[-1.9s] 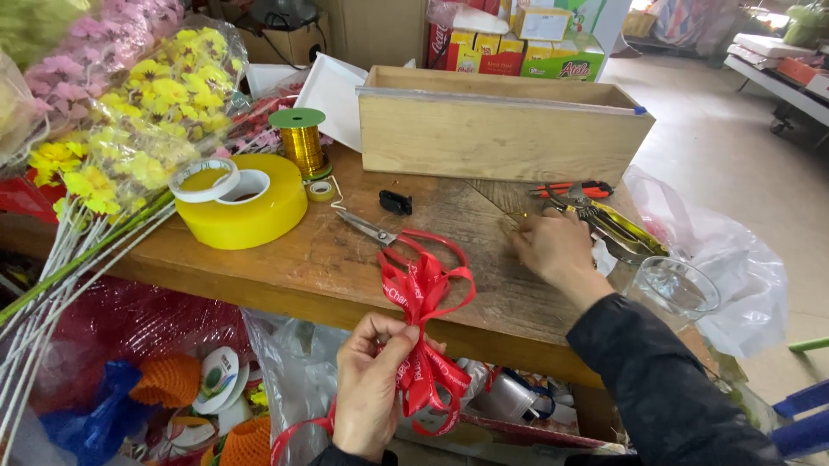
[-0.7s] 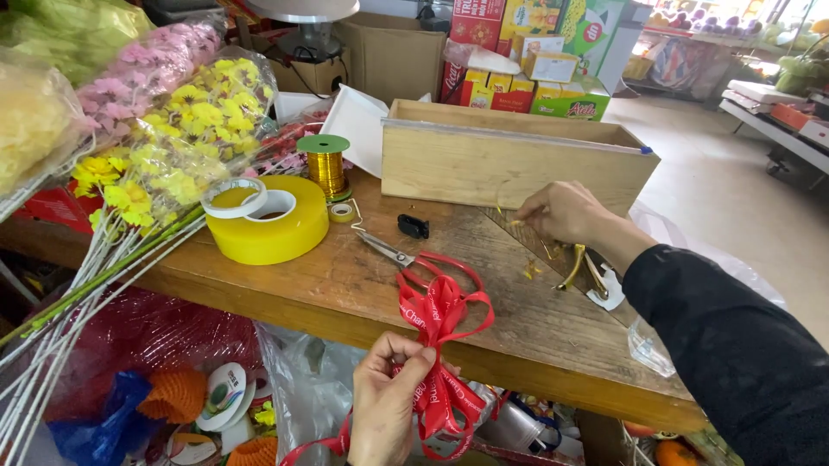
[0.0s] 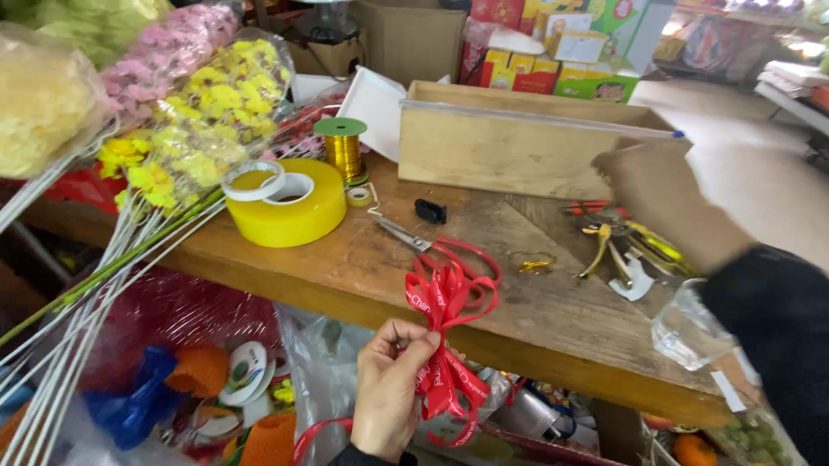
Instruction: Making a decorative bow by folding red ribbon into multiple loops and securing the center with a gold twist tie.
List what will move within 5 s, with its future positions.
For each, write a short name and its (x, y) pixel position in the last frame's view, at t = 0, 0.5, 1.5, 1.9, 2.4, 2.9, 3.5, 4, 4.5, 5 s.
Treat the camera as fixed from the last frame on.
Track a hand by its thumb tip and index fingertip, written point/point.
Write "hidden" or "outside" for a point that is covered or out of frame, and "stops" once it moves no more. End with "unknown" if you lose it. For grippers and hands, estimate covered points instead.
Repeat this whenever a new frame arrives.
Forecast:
red ribbon bow: (442, 334) (434, 339) (457, 336) (464, 339) (472, 345) (471, 341) stops
gold twist tie: (500, 268) (469, 340) (500, 334) (477, 342) (469, 340) (468, 354) (478, 334) (491, 343) (497, 349) (493, 351)
left hand: (436, 334)/(425, 342) (430, 340)/(423, 346) (454, 339)/(449, 343) (462, 342)/(449, 346) (472, 346)/(459, 331) (462, 353)/(462, 348) (464, 345)/(461, 344) stops
right hand: (615, 184)/(600, 178) (497, 328)/(498, 324) (515, 338)/(517, 334) (495, 344)/(493, 338) (497, 342)/(495, 336) (483, 368)/(476, 343) (494, 354)/(487, 337) (502, 347)/(487, 340) (511, 353)/(497, 345) (509, 360)/(494, 341)

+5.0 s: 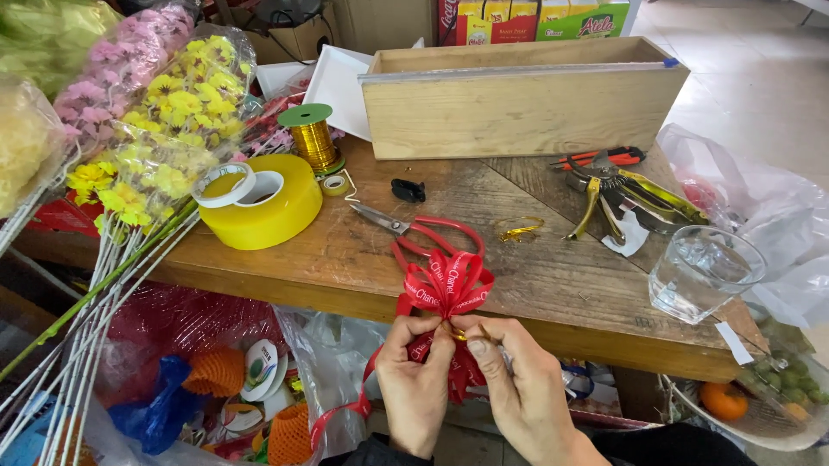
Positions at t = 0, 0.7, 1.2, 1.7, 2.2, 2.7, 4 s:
red ribbon bow: (446, 320) (455, 329) (459, 330) (454, 328) (458, 332) (445, 326) (461, 332)
gold twist tie: (462, 337) (476, 340) (476, 331) (479, 324) (482, 327) (471, 314) (492, 337)
right hand: (478, 344)/(465, 326) (497, 334)/(492, 348) (508, 318)/(504, 340) (483, 342)/(480, 311) (486, 346)/(487, 332) (510, 333)/(520, 290) (521, 326)/(510, 336)

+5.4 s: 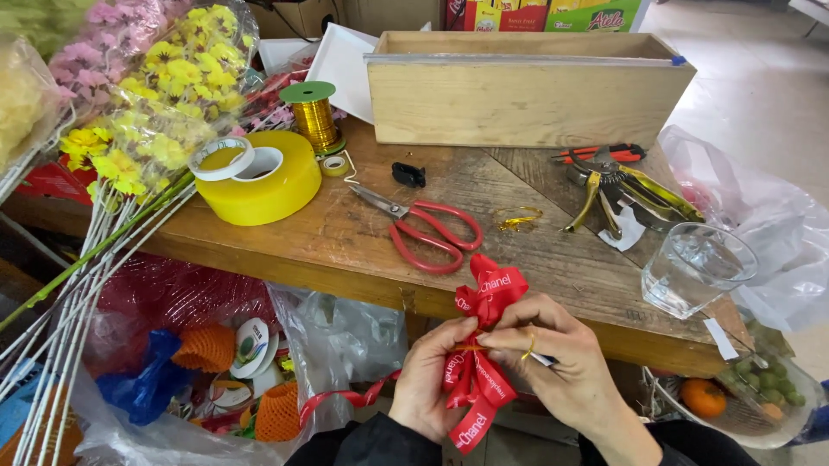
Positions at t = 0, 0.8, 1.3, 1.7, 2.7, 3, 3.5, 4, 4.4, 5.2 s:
red ribbon bow: (479, 343) (503, 332) (516, 341) (520, 343) (526, 360) (506, 339) (490, 347) (480, 337) (491, 336) (485, 347)
gold twist tie: (499, 347) (516, 322) (535, 316) (543, 312) (540, 280) (531, 273) (522, 342) (521, 359) (534, 323) (506, 342)
left hand: (475, 323)/(477, 318) (493, 325)/(492, 326) (517, 343)/(520, 324) (517, 343)/(517, 336) (512, 350)/(516, 344) (505, 348)/(500, 346) (494, 338)/(495, 334) (487, 330)/(480, 331) (492, 335)/(486, 334) (492, 337)/(490, 337)
right hand: (497, 347)/(484, 338) (511, 318)/(507, 310) (521, 314)/(514, 304) (518, 317)/(516, 314) (522, 309)/(524, 307) (524, 311)/(521, 309) (506, 348)/(508, 338) (519, 331)/(516, 312) (517, 331)/(511, 329) (518, 352)/(507, 355)

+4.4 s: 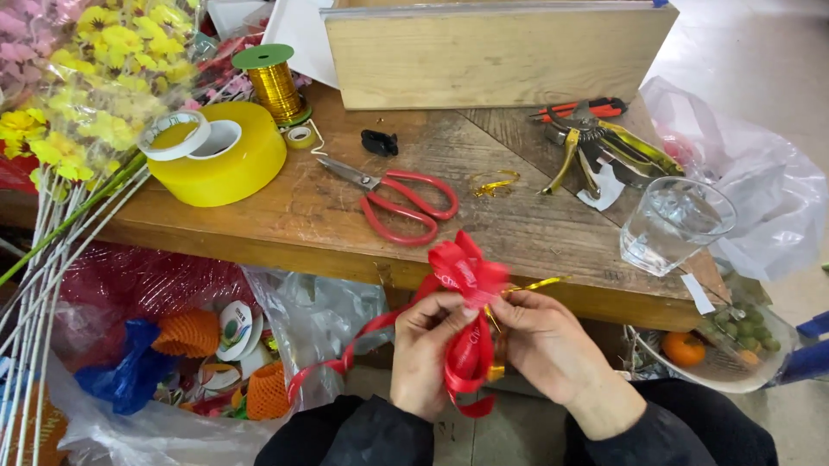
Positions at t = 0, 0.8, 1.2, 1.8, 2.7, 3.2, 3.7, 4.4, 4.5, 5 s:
red ribbon bow: (469, 308) (462, 321) (465, 321) (486, 310) (482, 306) (492, 318) (502, 303) (447, 277) (452, 281) (473, 291)
gold twist tie: (512, 293) (482, 314) (486, 314) (495, 312) (482, 277) (475, 258) (467, 242) (447, 276) (451, 278) (471, 290)
left hand: (470, 307)/(463, 307) (471, 310)/(469, 309) (474, 313)/(472, 312) (480, 307)/(472, 312) (484, 318)/(484, 312) (466, 294)/(458, 289) (462, 303)/(449, 290) (447, 283)/(448, 272) (454, 283)/(455, 277) (455, 290)/(454, 274)
right hand: (495, 301)/(489, 301) (494, 324)/(483, 327) (489, 336)/(482, 333) (504, 291)/(503, 301) (503, 309)/(495, 293) (498, 285)/(487, 290) (507, 269)/(524, 294) (507, 284)/(497, 237) (489, 300)/(483, 254) (502, 274)/(496, 269)

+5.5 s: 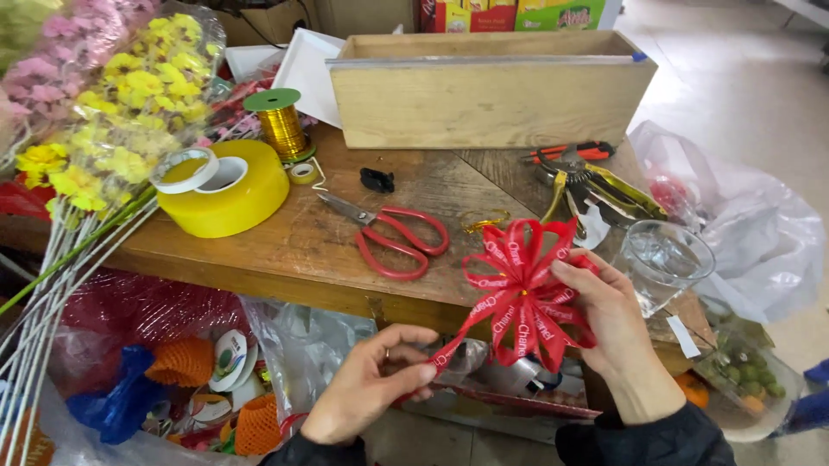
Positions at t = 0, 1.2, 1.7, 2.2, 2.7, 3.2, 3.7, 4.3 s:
red ribbon bow: (525, 293) (422, 137) (316, 200) (313, 206) (330, 207) (341, 218) stops
gold twist tie: (525, 293) (376, 133) hidden hidden hidden hidden hidden hidden
red-handled scissors: (378, 225) (378, 225) (382, 232) (433, 268) (460, 330) (470, 341) (478, 328) (457, 359)
left hand: (431, 370)/(436, 339) (357, 312)/(349, 305) (341, 254)/(332, 244) (310, 244)/(317, 226) (375, 268)/(379, 251) (389, 276)/(397, 249) (393, 278)/(396, 247) (395, 310)/(385, 237)
right hand: (552, 270)/(554, 263) (451, 98)/(452, 93) (401, 252)/(404, 236) (446, 278)/(457, 260) (495, 383)/(458, 329) (474, 387)/(448, 342) (455, 376)/(453, 327) (483, 387)/(452, 353)

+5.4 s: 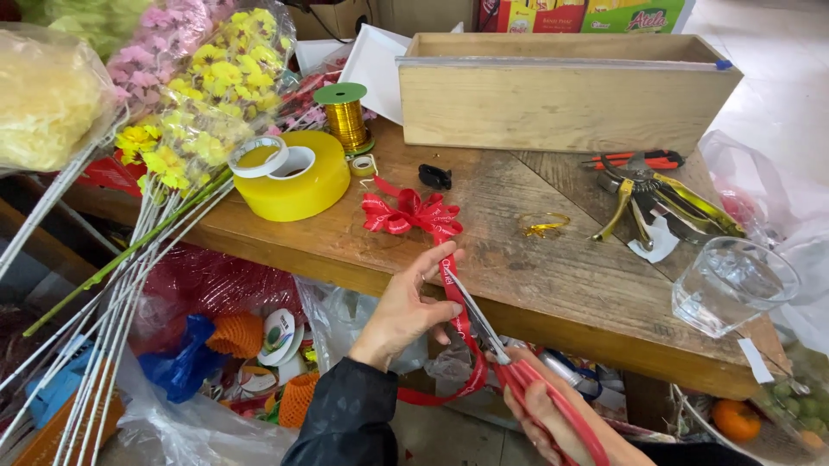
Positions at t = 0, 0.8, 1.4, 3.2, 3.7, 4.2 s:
red-handled scissors: (506, 362) (509, 347) (506, 340) (553, 356) (475, 226) (469, 224)
left hand: (460, 311)/(456, 245) (463, 284)/(446, 223) (465, 290)/(449, 227) outside (314, 295)/(310, 281) (223, 301)/(221, 287)
right hand: (539, 384)/(514, 353) (538, 345)/(480, 346) (527, 347)/(479, 333) (534, 344)/(550, 368) (470, 241)/(496, 223) (397, 333)/(385, 325)

